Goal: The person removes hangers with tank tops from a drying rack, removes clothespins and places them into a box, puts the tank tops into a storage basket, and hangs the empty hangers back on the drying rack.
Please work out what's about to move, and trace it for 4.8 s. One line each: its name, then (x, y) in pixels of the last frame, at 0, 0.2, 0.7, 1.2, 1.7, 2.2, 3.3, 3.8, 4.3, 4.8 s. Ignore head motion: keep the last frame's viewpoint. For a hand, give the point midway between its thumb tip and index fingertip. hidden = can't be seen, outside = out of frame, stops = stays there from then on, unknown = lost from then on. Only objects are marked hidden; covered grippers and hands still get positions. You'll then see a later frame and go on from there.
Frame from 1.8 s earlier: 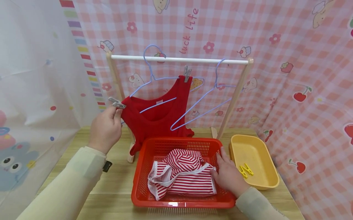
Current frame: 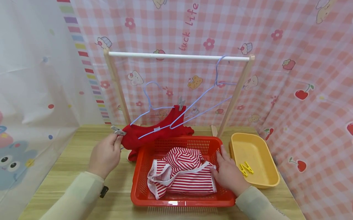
red tank top: (157, 134) (157, 135) (157, 138) (158, 139) (158, 141) (158, 142) (159, 142) (159, 143) (161, 143) (162, 143)
light purple wire hanger: (153, 119) (153, 121) (154, 127) (154, 134) (153, 137) (152, 141) (156, 148) (161, 149) (168, 149) (174, 149)
gray clothespin: (181, 104) (181, 107) (180, 114) (179, 122) (179, 126) (179, 129) (185, 136) (190, 138) (197, 139) (203, 140)
gray clothespin: (119, 131) (119, 133) (120, 139) (120, 145) (119, 150) (116, 156) (118, 161) (123, 161) (130, 159) (136, 159)
left hand: (125, 135) (125, 137) (125, 143) (126, 148) (124, 152) (123, 158) (125, 163) (129, 163) (136, 161) (141, 161)

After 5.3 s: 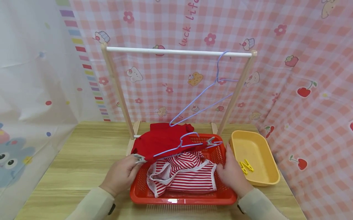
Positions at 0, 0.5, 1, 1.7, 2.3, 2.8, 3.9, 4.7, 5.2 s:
light purple wire hanger: (180, 149) (183, 153) (184, 157) (185, 160) stops
gray clothespin: (210, 142) (215, 147) (215, 148) (215, 149) (214, 150) (214, 150) (213, 143) (214, 150) (214, 150)
gray clothespin: (140, 159) (144, 163) (146, 165) (146, 167) stops
left hand: (145, 160) (147, 164) (148, 166) stops
right hand: (220, 151) (228, 143) (214, 125) (187, 128) (179, 132) (180, 131) (188, 130) (184, 136) (180, 138)

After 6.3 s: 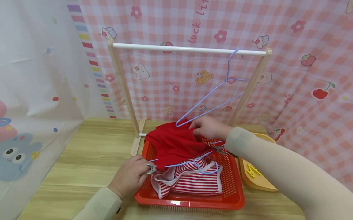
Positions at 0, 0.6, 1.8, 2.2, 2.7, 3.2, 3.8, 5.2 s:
gray clothespin: (220, 150) (220, 150) (221, 152) (220, 151) (220, 150) (220, 149) (226, 154) hidden
right hand: (191, 132) (193, 139) (190, 142) (194, 142) (195, 140) (198, 134) (198, 144) (192, 151)

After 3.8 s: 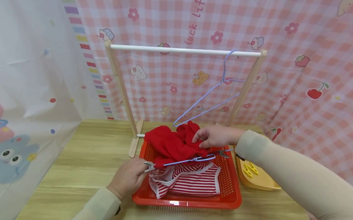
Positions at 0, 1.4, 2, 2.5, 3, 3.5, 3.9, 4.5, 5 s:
red tank top: (178, 145) (177, 146) (184, 149) (186, 153) stops
gray clothespin: (223, 153) hidden (226, 159) (227, 161) (227, 159) (229, 162) (227, 162) (226, 159) (225, 158)
right hand: (195, 144) (189, 151) (197, 151) (195, 151) (200, 153) (201, 152) (199, 146) (203, 146) (205, 147)

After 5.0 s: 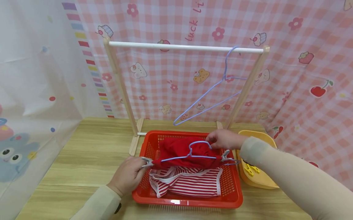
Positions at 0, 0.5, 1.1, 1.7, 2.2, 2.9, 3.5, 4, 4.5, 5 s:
light purple wire hanger: (190, 158) (190, 157) (189, 155) (188, 154) (189, 153) (188, 152) (189, 148) stops
gray clothespin: (226, 156) (226, 154) (225, 152) (224, 151) (224, 151) (223, 148) (222, 142) stops
right hand: (206, 146) (207, 147) (210, 140) (215, 134) (215, 137) (217, 150) (215, 143) stops

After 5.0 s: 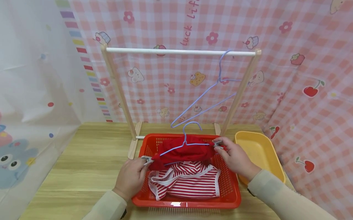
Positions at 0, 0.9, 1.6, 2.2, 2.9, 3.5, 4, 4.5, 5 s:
gray clothespin: (218, 145) (219, 145) (219, 144) (220, 144) (221, 144) (222, 143) (224, 142) (231, 137) (242, 134)
right hand: (211, 144) (213, 144) (213, 144) (214, 143) (216, 142) (216, 141) (219, 139) (226, 135) (236, 133)

